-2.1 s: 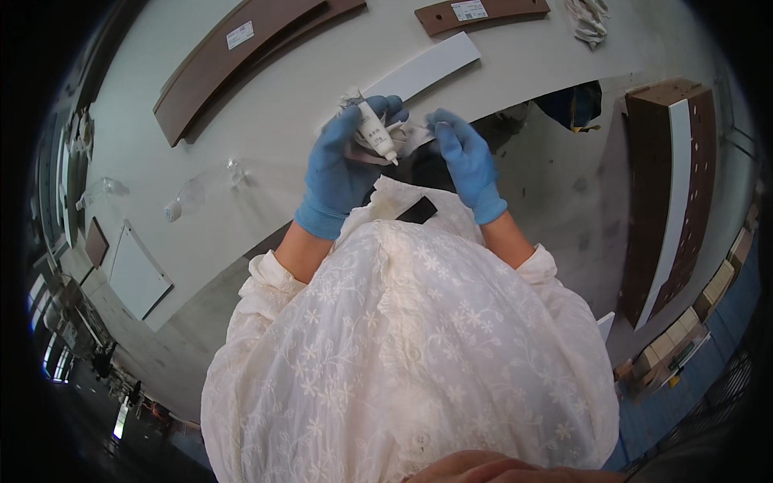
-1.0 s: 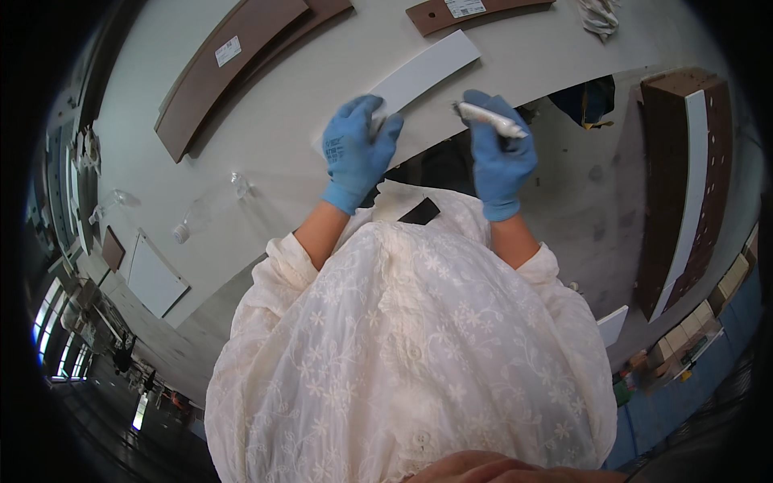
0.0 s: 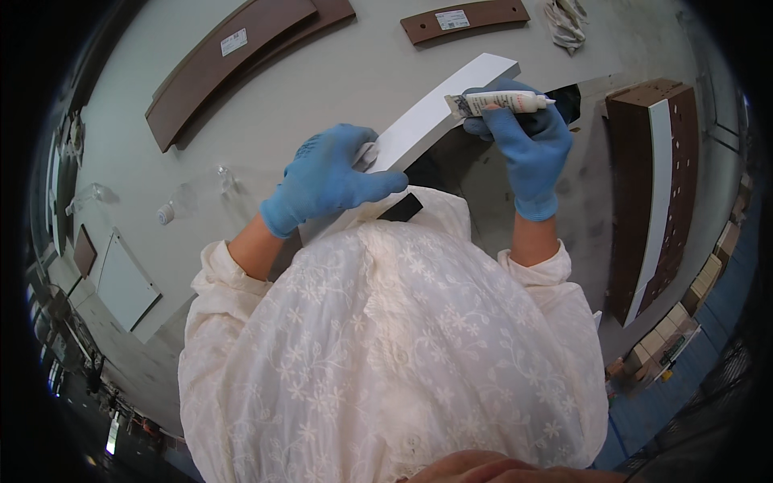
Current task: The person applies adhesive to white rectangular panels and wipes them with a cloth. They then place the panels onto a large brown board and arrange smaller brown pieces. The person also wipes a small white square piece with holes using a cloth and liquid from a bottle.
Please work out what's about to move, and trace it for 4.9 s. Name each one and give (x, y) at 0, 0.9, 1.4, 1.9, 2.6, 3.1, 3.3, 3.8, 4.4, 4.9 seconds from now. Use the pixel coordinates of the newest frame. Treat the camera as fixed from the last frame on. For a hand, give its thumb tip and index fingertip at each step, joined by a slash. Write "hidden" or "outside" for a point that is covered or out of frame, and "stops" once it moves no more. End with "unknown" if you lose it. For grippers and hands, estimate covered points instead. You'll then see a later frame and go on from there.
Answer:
narrow white panel: (399, 142) (386, 163) (382, 158) (381, 162) (357, 135) (350, 105) (345, 90) (272, 83) (320, 114) (336, 118)
white adhesive tube: (499, 103) (597, 79) (521, 87) (508, 90) (528, 82) outside outside hidden hidden hidden
stained white wiping cloth: (365, 156) (346, 172) (344, 165) (345, 169) (327, 157) (329, 140) (332, 124) (359, 111) (357, 131) (367, 151)
left hand: (396, 182)/(376, 152) (371, 200)/(362, 170) (372, 192)/(361, 164) (374, 196)/(362, 169) (356, 171)/(355, 162) (358, 135)/(351, 130) (355, 114)/(352, 112) (271, 99)/(296, 70) (328, 189)/(307, 142) (341, 210)/(309, 156)
right hand: (487, 107)/(495, 93) (582, 72)/(586, 66) (510, 88)/(518, 72) (492, 89)/(501, 76) (511, 79)/(520, 62) outside outside (375, 92)/(361, 100) (373, 103)/(366, 88) (352, 126)/(374, 120)

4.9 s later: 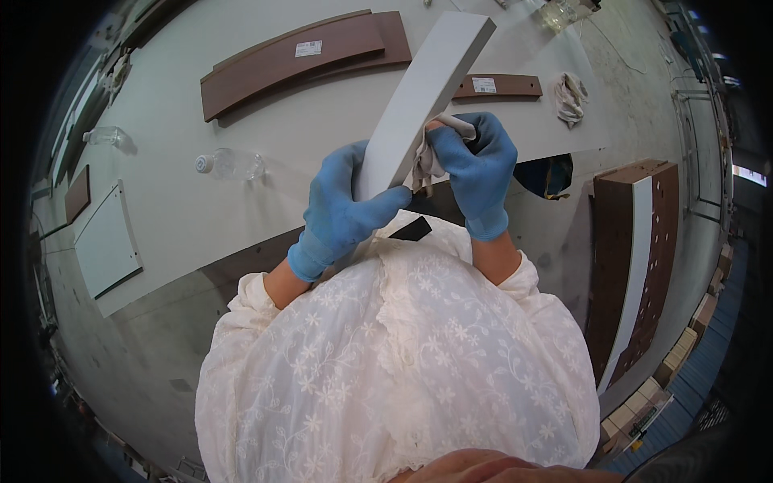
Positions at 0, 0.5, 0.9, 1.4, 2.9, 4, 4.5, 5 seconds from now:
narrow white panel: (402, 127) (407, 130) (404, 136) (393, 122) (427, 125) (420, 127) (425, 136) (404, 103)
stained white wiping cloth: (435, 147) (444, 136) (473, 101) (503, 120) (480, 124) (436, 161) (480, 133) (497, 130)
left hand: (397, 192)/(372, 150) (397, 196)/(380, 147) (391, 202)/(380, 155) (378, 180)/(352, 137) (405, 184)/(390, 143) (400, 184)/(383, 147) (399, 193)/(385, 152) (391, 155)/(365, 120)
right hand: (433, 124)/(443, 128) (442, 108)/(454, 111) (477, 72)/(486, 83) (532, 105)/(527, 114) (483, 99)/(481, 99) (441, 137)/(447, 142) (500, 101)/(497, 104) (521, 111)/(517, 120)

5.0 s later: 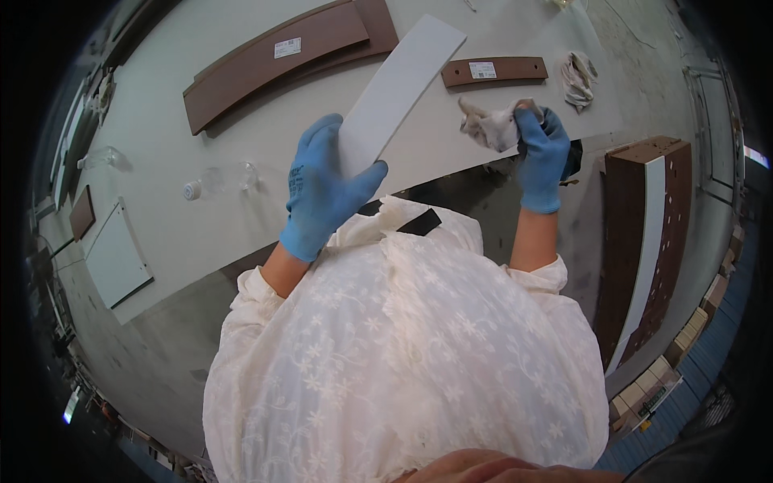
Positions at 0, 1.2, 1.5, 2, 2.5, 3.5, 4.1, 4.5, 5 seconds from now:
narrow white panel: (386, 106) (386, 88) (381, 107) (386, 102) (450, 48) (410, 67) (399, 36) (396, 44) (439, 50)
stained white wiping cloth: (495, 126) (417, 141) (432, 71) (407, 16) outside stops
small brown panel with holes: (494, 70) (494, 70) (494, 70) (494, 70) (494, 70) (494, 70) (494, 70) (487, 71) (535, 124)
left hand: (376, 166)/(346, 129) (379, 129)/(352, 104) (372, 147)/(348, 124) (395, 121)/(383, 112) (432, 53)/(461, 58) (395, 60)/(417, 77) (389, 32)/(421, 50) (380, 32)/(417, 51) (412, 37)/(453, 68)
right hand: (520, 106)/(516, 115) (432, 139)/(425, 130) (447, 49)/(441, 45) (458, 21)/(454, 6) (434, 98)/(444, 57) (505, 65)/(546, 34) (478, 91)/(488, 55) (494, 79)/(501, 52) (532, 137)/(530, 130)

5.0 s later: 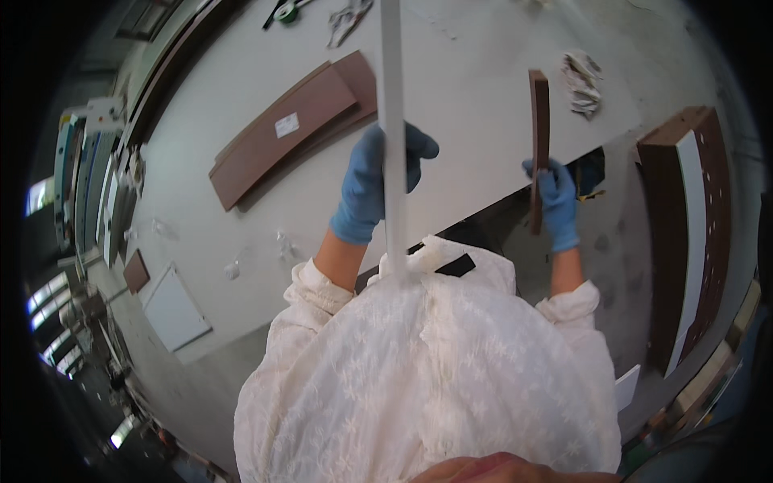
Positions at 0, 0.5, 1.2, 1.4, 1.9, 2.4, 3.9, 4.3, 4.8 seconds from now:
narrow white panel: (394, 133) (565, 186) (702, 280) (713, 281) (723, 293) (716, 317) (704, 371) (697, 382) (687, 407)
small brown panel with holes: (540, 150) (585, 246) (646, 301) (684, 309) (696, 330) (701, 337) (689, 382) (690, 387) (671, 420)
left hand: (358, 136)/(418, 141) (566, 183)/(566, 222) (698, 284)/(690, 294) (709, 284)/(704, 291) (719, 296)/(716, 302) (718, 317)/(713, 316) (703, 371)/(701, 371) (692, 387)/(691, 384) (692, 405)/(684, 408)
right hand: (537, 168)/(536, 158) (584, 260)/(570, 247) (644, 313)/(640, 301) (676, 317)/(678, 307) (699, 331)/(696, 321) (700, 336)/(701, 332) (690, 380)/(689, 379) (685, 392)/(688, 395) (673, 416)/(671, 419)

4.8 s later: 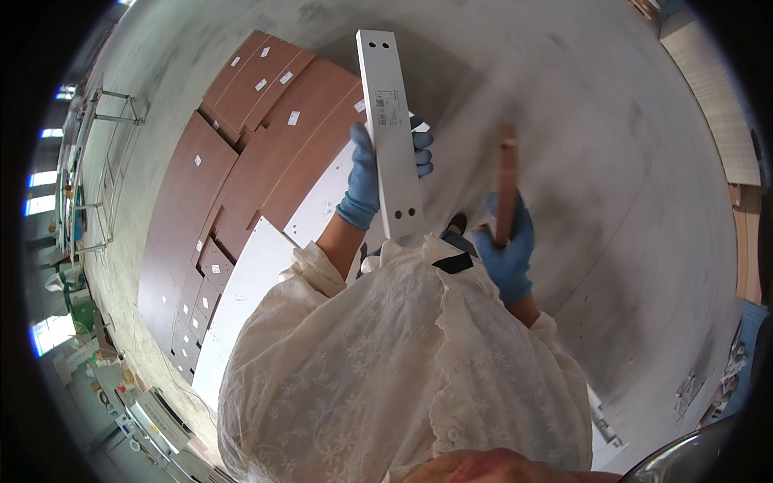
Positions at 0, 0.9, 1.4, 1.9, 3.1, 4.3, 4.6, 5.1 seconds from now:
narrow white panel: (390, 133) (448, 119) (441, 87) (391, 66) (295, 85) (252, 106) (242, 110) (249, 110)
small brown panel with holes: (507, 191) (563, 46) outside outside (301, 8) (253, 62) (257, 67) (258, 69)
left hand: (354, 123)/(416, 120) (450, 117)/(455, 133) (448, 77)/(449, 97) (396, 58)/(405, 71) (290, 77)/(304, 88) (240, 114)/(256, 113) (230, 117)/(247, 116) (237, 117)/(253, 113)
right hand: (473, 226)/(499, 199) (557, 48)/(555, 49) outside outside (303, 4)/(300, 7) (259, 57)/(246, 66) (262, 62)/(250, 72) (263, 63)/(251, 73)

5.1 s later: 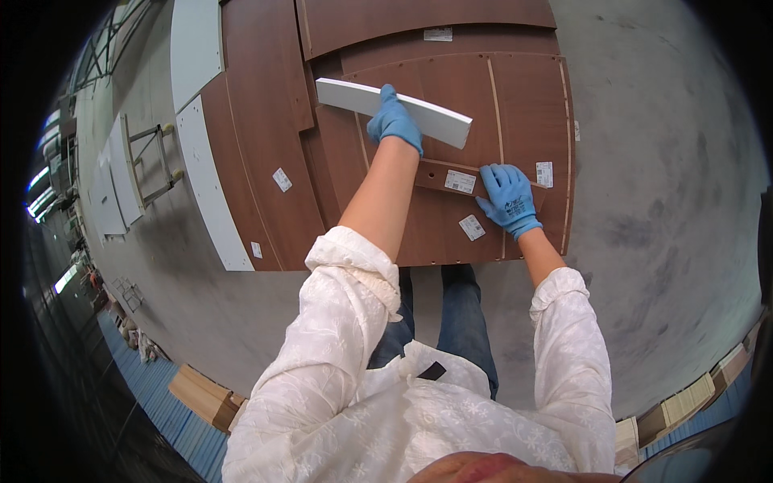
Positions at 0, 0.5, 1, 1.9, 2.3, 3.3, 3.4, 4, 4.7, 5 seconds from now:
narrow white panel: (394, 111) (406, 104) (407, 104) (291, 226) (295, 319) (324, 225) (331, 220) (335, 199) (343, 194) (347, 197)
small brown panel with holes: (478, 184) (477, 183) (476, 184) (445, 201) (358, 210) (413, 217) (416, 221) (428, 228) stops
left hand: (388, 86)/(389, 112) (409, 93)/(401, 114) (419, 114)/(427, 88) (296, 243)/(276, 208) (304, 331)/(279, 308) (333, 239)/(344, 231) (338, 233)/(349, 227) (338, 215)/(356, 210) (359, 270)/(352, 231) (359, 260)/(354, 233)
right hand: (481, 198)/(483, 169) (480, 198)/(479, 169) (481, 196)/(481, 169) (438, 221)/(457, 187) (348, 226)/(377, 200) (397, 230)/(432, 215) (400, 233)/(435, 219) (413, 238)/(447, 226) (411, 240)/(443, 227) (411, 243)/(442, 231)

